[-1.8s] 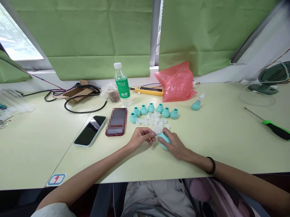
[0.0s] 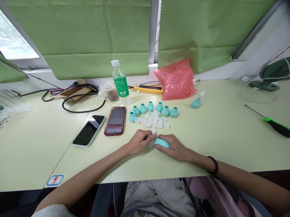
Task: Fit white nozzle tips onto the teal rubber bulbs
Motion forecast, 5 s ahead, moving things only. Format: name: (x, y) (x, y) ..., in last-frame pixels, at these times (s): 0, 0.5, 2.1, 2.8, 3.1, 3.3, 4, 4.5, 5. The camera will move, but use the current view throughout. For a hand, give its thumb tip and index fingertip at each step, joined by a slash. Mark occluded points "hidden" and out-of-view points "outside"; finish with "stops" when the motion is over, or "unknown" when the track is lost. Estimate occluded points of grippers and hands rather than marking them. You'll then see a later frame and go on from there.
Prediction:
teal rubber bulb: (162, 143) (163, 150) (183, 112) stops
teal rubber bulb: (196, 104) (196, 104) (199, 103) (164, 142) (162, 140) (161, 142) (161, 144) (161, 143) (171, 132)
white nozzle tip: (152, 139) (146, 137) hidden hidden hidden hidden hidden hidden hidden
white nozzle tip: (202, 95) (202, 95) (205, 94) (156, 132) (156, 128) (155, 128) (155, 129) (154, 129) (168, 116)
left hand: (156, 134)/(151, 144) (152, 130)/(145, 141) (150, 135)/(154, 126) (154, 132)/(152, 133) (155, 133)/(153, 131) (154, 131)/(154, 130) (153, 132)/(156, 133) (152, 133)/(154, 133) (148, 129)/(149, 129)
right hand: (156, 146)/(158, 146) (158, 153)/(159, 152) (198, 102)/(198, 98) (162, 146)/(158, 144) (161, 146)/(160, 142) (162, 146)/(161, 141) (163, 146)/(162, 141) (164, 144)/(163, 139) (169, 132)/(174, 131)

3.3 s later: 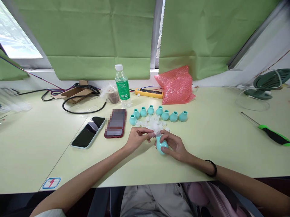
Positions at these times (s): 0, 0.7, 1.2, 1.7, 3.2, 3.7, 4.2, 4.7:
teal rubber bulb: (162, 145) (162, 147) (162, 146) (172, 136) (165, 145) (164, 150) (176, 129) (182, 103)
white nozzle tip: (157, 131) (157, 132) (156, 132) (169, 120) (155, 141) (155, 147) (152, 137) hidden
left hand: (155, 135)/(155, 134) (154, 136)/(156, 137) (153, 137)/(155, 136) (149, 133)/(150, 133) (154, 138)/(152, 140) (160, 143)/(150, 151) (153, 140)/(152, 136) (148, 136)/(153, 130)
right hand: (162, 149)/(162, 144) (163, 150)/(162, 145) (164, 148)/(163, 142) (169, 136)/(174, 135) (158, 149)/(155, 141) (157, 155)/(155, 152) (174, 128)/(170, 123) (180, 101)/(181, 100)

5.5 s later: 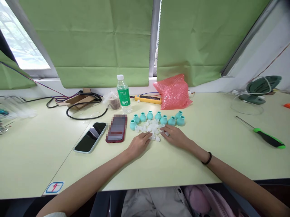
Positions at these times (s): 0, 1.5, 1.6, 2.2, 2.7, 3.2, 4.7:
white nozzle tip: hidden (151, 138) (153, 139) (154, 139) (155, 140) (155, 142) (154, 144)
left hand: (148, 139)/(152, 135) (151, 142)/(152, 138) (152, 141)/(153, 138) (155, 141)/(155, 137) (155, 141)/(155, 137) (155, 143)/(155, 140) (156, 146)/(155, 141)
right hand: (162, 133)/(160, 130) (161, 136)/(158, 135) (159, 139)/(157, 137) (159, 142)/(157, 139) (158, 142)/(156, 139) (158, 144)/(156, 142) (158, 147)/(155, 142)

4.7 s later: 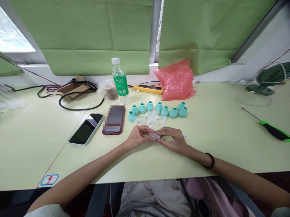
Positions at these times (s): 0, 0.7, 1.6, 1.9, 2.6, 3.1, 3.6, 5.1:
teal rubber bulb: (131, 116) (131, 116) (140, 120) (152, 138) (148, 135) (149, 139) (152, 141) (141, 136)
white nozzle tip: (155, 137) (155, 137) (164, 128) (162, 129) (160, 133) (160, 137) (160, 139) (154, 134)
left hand: (156, 140)/(156, 135) (157, 140)/(156, 134) (144, 123)/(142, 117) (158, 139)/(156, 134) (157, 138)/(154, 134) (157, 142)/(155, 138) (157, 144)/(155, 137) (150, 138)/(150, 135)
right hand: (158, 140)/(155, 135) (158, 141)/(156, 134) (162, 131)/(165, 128) (163, 129)/(161, 121) (163, 137)/(160, 129) (163, 140)/(158, 135) (161, 141)/(156, 138) (162, 136)/(157, 132)

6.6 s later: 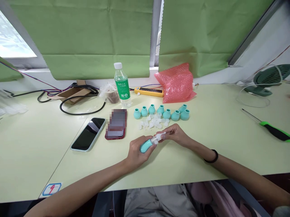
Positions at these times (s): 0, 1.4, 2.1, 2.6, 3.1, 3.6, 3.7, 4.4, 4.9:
teal rubber bulb: (146, 146) hidden (175, 107) stops
white nozzle tip: (158, 138) (178, 99) stops
white nozzle tip: hidden (144, 128) (143, 131) (147, 134) (148, 134) (148, 134) (148, 134) (149, 134) (151, 134)
left hand: (155, 145)/(154, 138) (143, 132)/(146, 122) (144, 134)/(146, 130) (146, 137)/(148, 133) (146, 137)/(148, 132) (148, 137)/(149, 128) (148, 137)/(149, 128) (148, 137)/(151, 132) (153, 139)/(151, 130)
right hand: (162, 138)/(157, 134) (170, 110)/(169, 108) (155, 132)/(150, 127) (154, 132)/(152, 134) (154, 132)/(152, 132) (153, 135)/(149, 134) (153, 135)/(149, 134) (152, 136)/(148, 133) (153, 136)/(151, 134)

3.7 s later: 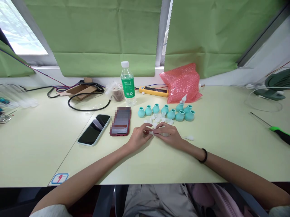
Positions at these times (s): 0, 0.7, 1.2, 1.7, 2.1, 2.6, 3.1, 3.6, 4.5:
left hand: (151, 135)/(153, 127) (152, 135)/(154, 131) (157, 137)/(155, 129) (157, 138)/(157, 135) (157, 137)/(158, 132) (158, 139)/(157, 134) (156, 138)/(156, 130) (154, 131)/(153, 125) (154, 134)/(153, 128)
right hand: (157, 134)/(153, 133) (156, 135)/(152, 131) (156, 135)/(155, 133) (158, 138)/(155, 135) (158, 136)/(155, 132) (157, 139)/(155, 134) (167, 123)/(166, 119) (164, 128)/(162, 122) (172, 116)/(175, 113)

